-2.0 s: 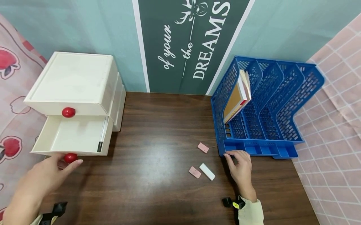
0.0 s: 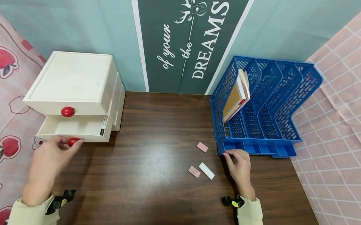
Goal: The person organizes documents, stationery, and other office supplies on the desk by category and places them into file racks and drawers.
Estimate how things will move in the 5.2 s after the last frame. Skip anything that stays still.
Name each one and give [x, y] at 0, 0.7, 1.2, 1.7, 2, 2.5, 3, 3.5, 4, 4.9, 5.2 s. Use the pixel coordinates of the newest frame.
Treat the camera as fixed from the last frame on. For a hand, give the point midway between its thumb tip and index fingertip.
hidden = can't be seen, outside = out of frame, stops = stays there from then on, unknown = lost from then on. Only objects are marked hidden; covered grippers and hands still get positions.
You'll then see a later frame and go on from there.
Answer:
cream drawer with red knob (middle tier): [75, 130] [78, 125] [80, 121] stops
left hand: [75, 146] [80, 135] [83, 125] [82, 124] [84, 126] [90, 132] [91, 131] [91, 131] [91, 130] [91, 132] [89, 135]

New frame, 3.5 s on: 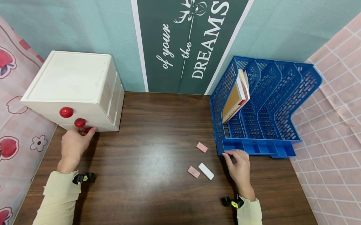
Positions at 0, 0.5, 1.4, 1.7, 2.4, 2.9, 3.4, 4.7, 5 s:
cream drawer with red knob (bottom tier): [90, 128] [90, 128] [90, 129] [89, 130] [86, 136] [84, 140] stops
left hand: [90, 131] [90, 130] [90, 132] [88, 135] [83, 150] [80, 157] [78, 160] [77, 158] [98, 156]

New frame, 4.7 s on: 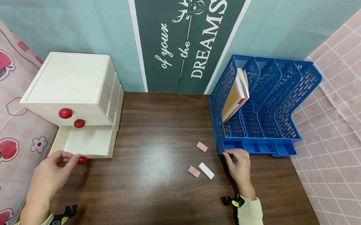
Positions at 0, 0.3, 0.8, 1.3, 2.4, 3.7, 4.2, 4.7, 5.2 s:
pink eraser: [194, 171] [194, 171] [194, 171] [194, 171] [194, 173] [182, 169] [166, 160] [146, 151] [118, 138]
left hand: [76, 159] [97, 156] [139, 161] [170, 167] [200, 179] [188, 171] [172, 161] [152, 152] [123, 138]

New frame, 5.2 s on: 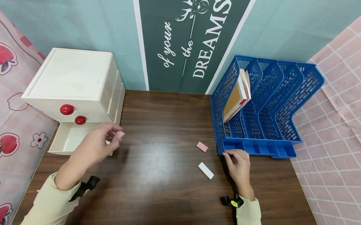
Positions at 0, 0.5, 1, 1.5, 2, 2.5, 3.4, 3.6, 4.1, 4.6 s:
pink eraser: [119, 136] [101, 133] [103, 139] [106, 144] stops
left hand: [124, 136] [104, 133] [104, 142] [108, 147] [109, 149] [106, 143] [145, 137] [159, 143] [199, 173] [211, 180]

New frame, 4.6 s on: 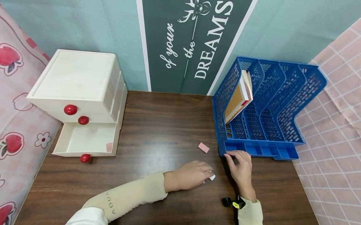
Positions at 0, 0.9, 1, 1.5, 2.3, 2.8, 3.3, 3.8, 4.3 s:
white eraser: [209, 173] [209, 175] [209, 174] [209, 174] [206, 168] [195, 162] [177, 153] [149, 143] [120, 135]
left hand: [213, 181] [215, 178] [215, 178] [214, 178] [209, 170] [197, 163] [180, 155] [152, 144] [124, 138]

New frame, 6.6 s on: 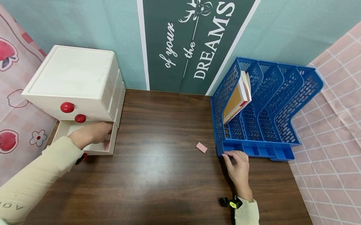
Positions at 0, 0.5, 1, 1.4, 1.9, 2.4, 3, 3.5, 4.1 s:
left hand: [107, 136] [111, 139] [111, 141] [112, 141] [113, 138] [119, 130] [143, 135] [161, 138] [189, 144]

